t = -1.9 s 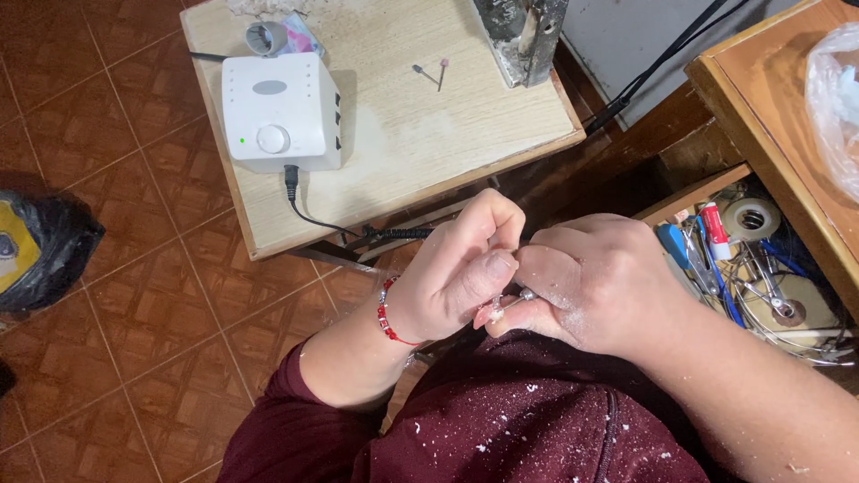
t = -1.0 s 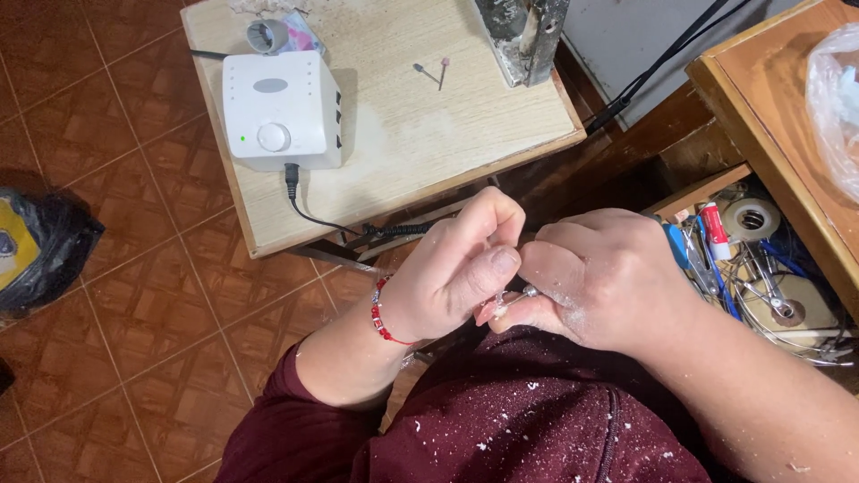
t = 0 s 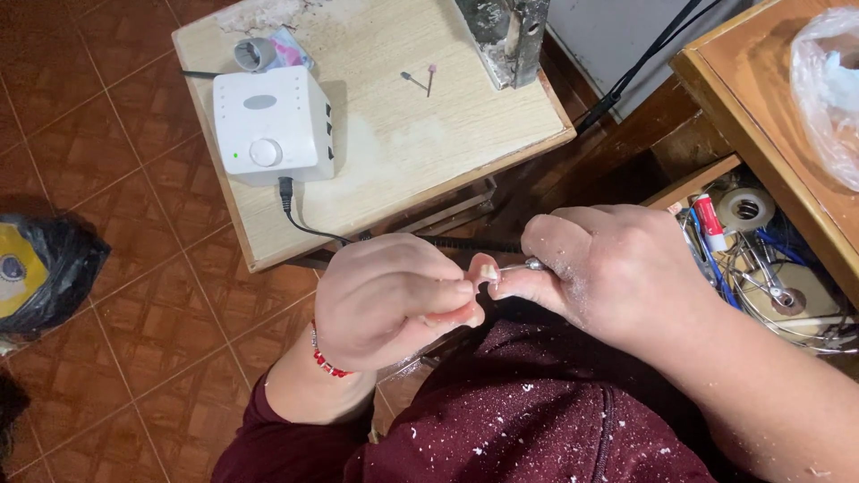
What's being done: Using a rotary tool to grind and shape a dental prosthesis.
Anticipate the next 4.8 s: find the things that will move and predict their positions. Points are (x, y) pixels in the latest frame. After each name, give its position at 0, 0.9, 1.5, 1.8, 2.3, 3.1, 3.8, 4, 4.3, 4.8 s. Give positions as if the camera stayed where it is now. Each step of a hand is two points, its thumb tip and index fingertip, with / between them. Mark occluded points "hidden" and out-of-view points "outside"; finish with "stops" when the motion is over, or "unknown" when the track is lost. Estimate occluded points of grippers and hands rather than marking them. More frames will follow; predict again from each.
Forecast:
pink partial denture: (476, 284) (470, 288) (468, 287) (463, 282) (485, 289) (482, 295) (463, 242) (479, 234) (487, 232) (496, 227)
rotary tool handpiece: (540, 264) (530, 272) (530, 266) (524, 283) (523, 293) (522, 279) (539, 234) (546, 237) (552, 232) (548, 228)
left hand: (484, 319)/(466, 294) (457, 310)/(461, 296) (478, 312)/(464, 287) (479, 296)/(467, 286) (496, 291)/(483, 293) (500, 274)/(488, 283) (450, 216)/(435, 263) (452, 237)/(456, 257) (471, 246)/(492, 257) (480, 237)/(509, 242)
right hand: (494, 283)/(556, 261) (490, 289)/(542, 267) (490, 277)/(552, 259) (481, 314)/(540, 270) (482, 341)/(520, 271) (482, 326)/(527, 261) (508, 248)/(542, 232) (500, 247)/(545, 240) (507, 245)/(556, 234) (513, 239)/(563, 233)

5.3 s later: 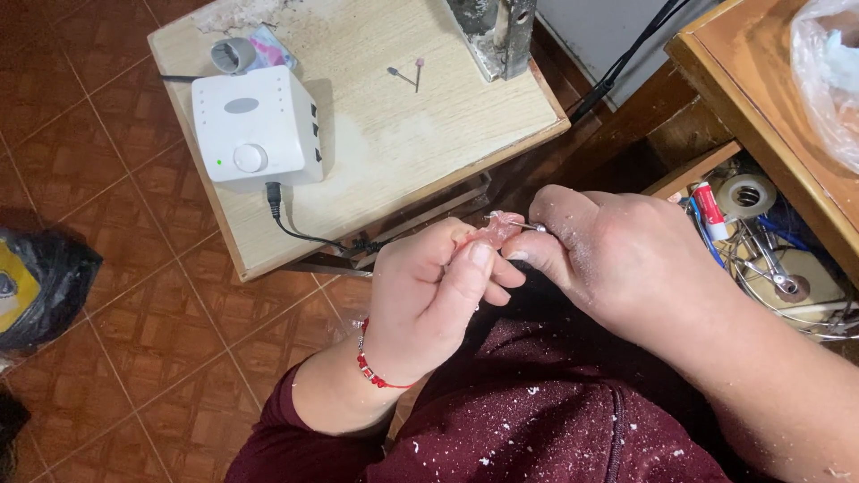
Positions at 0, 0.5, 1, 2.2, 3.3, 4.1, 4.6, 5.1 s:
pink partial denture: (494, 232) (492, 231) (489, 231) (493, 219) (502, 268) (513, 237) (526, 227) (527, 229)
rotary tool handpiece: (545, 229) (541, 232) (541, 231) (537, 227) (595, 252) (597, 230) (565, 261) (559, 259)
left hand: (480, 243)/(501, 260) (491, 246)/(497, 259) (473, 243)/(496, 262) (473, 228)/(499, 235) (494, 279)/(496, 258) (519, 275)/(511, 262) (531, 262)/(507, 252) (529, 268)/(510, 246)
right hand: (510, 249)/(552, 235) (505, 243)/(553, 231) (505, 247)/(558, 236) (501, 242)/(556, 231) (525, 259)/(527, 230) (528, 231)/(563, 198) (513, 287)/(550, 248) (511, 284)/(551, 251)

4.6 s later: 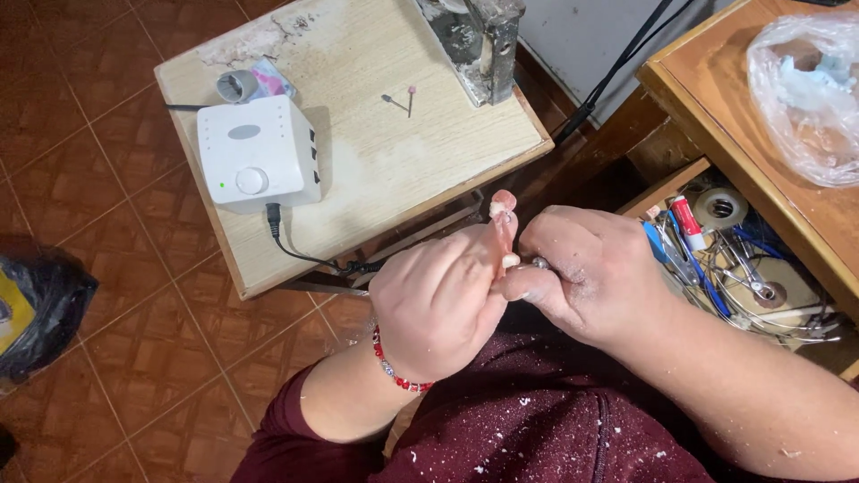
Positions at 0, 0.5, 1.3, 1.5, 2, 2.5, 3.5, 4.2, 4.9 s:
pink partial denture: (505, 233) (505, 235) (508, 237) (508, 237) (508, 238) (509, 238) (495, 250) (486, 264) (481, 258)
rotary tool handpiece: (541, 264) (536, 263) (539, 262) (536, 265) (535, 266) (535, 266) (586, 273) (583, 271) (534, 282)
left hand: (510, 266)/(488, 257) (509, 271)/(490, 251) (513, 271)/(498, 253) (518, 276)/(499, 255) (510, 273)/(499, 254) (504, 276)/(489, 262) (499, 266)/(472, 261) (486, 274)/(486, 257) (469, 251)/(488, 249)
right hand: (494, 289)/(528, 253) (492, 286)/(530, 256) (491, 294)/(523, 253) (491, 297)/(528, 252) (493, 301)/(524, 252) (491, 302)/(520, 253) (513, 266)/(501, 232) (513, 267)/(511, 246) (488, 314)/(536, 278)

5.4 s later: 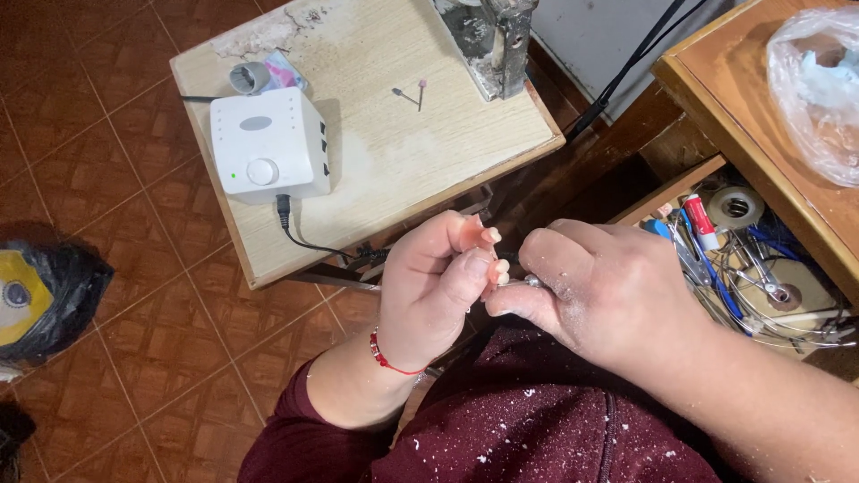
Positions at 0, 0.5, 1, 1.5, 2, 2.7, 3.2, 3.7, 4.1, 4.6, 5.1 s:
left hand: (482, 256)/(489, 257) (479, 252)/(485, 256) (476, 254)/(483, 253) (477, 253)/(485, 255) (476, 251)/(483, 251) (476, 251)/(486, 250) (475, 250)/(482, 252) (478, 263)/(481, 274) (478, 261)/(477, 275) (480, 260)/(476, 271) (479, 261)/(479, 268)

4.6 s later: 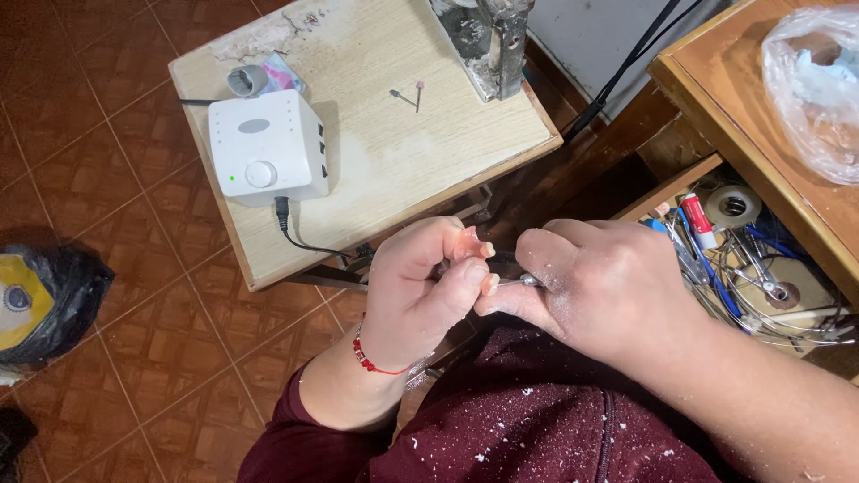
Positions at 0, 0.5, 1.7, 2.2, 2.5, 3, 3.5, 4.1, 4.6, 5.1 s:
pink partial denture: (479, 260) (477, 260) (478, 265) (473, 289) (475, 291) (477, 302) (488, 309) stops
rotary tool handpiece: (530, 279) (530, 279) (528, 285) (540, 289) (542, 292) (543, 292) (529, 296) (527, 302) stops
left hand: (477, 261)/(473, 271) (475, 262)/(476, 268) (478, 265)/(478, 276) (465, 285)/(475, 302) (467, 290)/(479, 306) (467, 303)/(474, 308) (481, 322)/(483, 310) (479, 322)/(487, 309) (482, 321)/(487, 311) (479, 323)/(486, 317)
right hand: (479, 301)/(550, 275) (478, 298)/(554, 280) (478, 304)/(547, 282) (486, 323)/(550, 286) (489, 327)/(552, 287) (498, 335)/(550, 290) (494, 343)/(531, 294) (492, 342)/(532, 301) (493, 345)/(520, 304) (494, 348)/(525, 308)

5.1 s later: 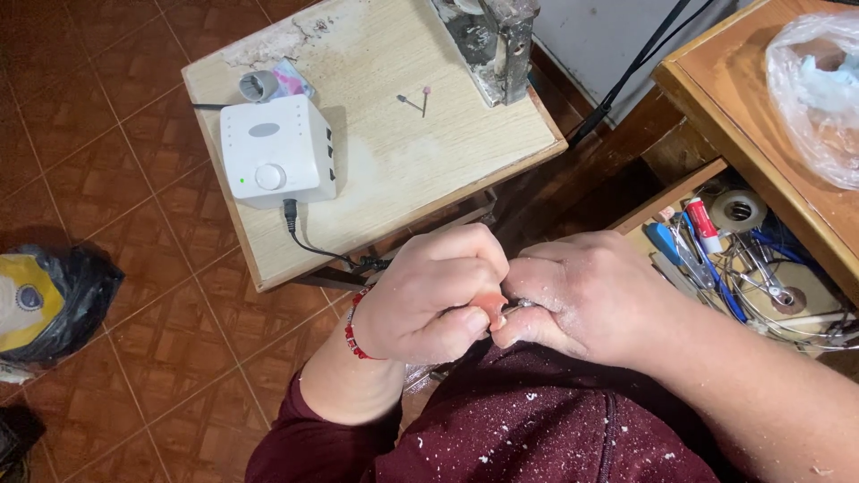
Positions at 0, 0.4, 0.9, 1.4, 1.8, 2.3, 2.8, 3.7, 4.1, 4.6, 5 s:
pink partial denture: (490, 305) (491, 303) (488, 298) (462, 257) (481, 260) (484, 239) (496, 264) (396, 173) stops
rotary tool handpiece: (526, 303) (526, 301) (526, 290) (575, 241) (571, 252) (587, 225) (567, 239) (543, 315) (480, 149) (455, 92) (490, 99)
left hand: (482, 318)/(489, 312) (482, 317)/(489, 311) (479, 304)/(471, 300) (453, 248)/(471, 272) (437, 219)/(518, 262) (480, 241)/(491, 234) (490, 267)/(502, 254) (357, 155)/(352, 125) (324, 159)/(310, 92) (355, 172)/(316, 97) (498, 304)/(514, 235)
right hand: (497, 344)/(528, 306) (493, 341)/(530, 301) (495, 328)/(531, 289) (537, 238)/(520, 233) (511, 259)/(510, 240) (532, 227)/(542, 206) (540, 245)/(544, 246) (506, 299)/(514, 293) (461, 155)/(473, 106) (463, 117)/(451, 79) (502, 325)/(462, 270)

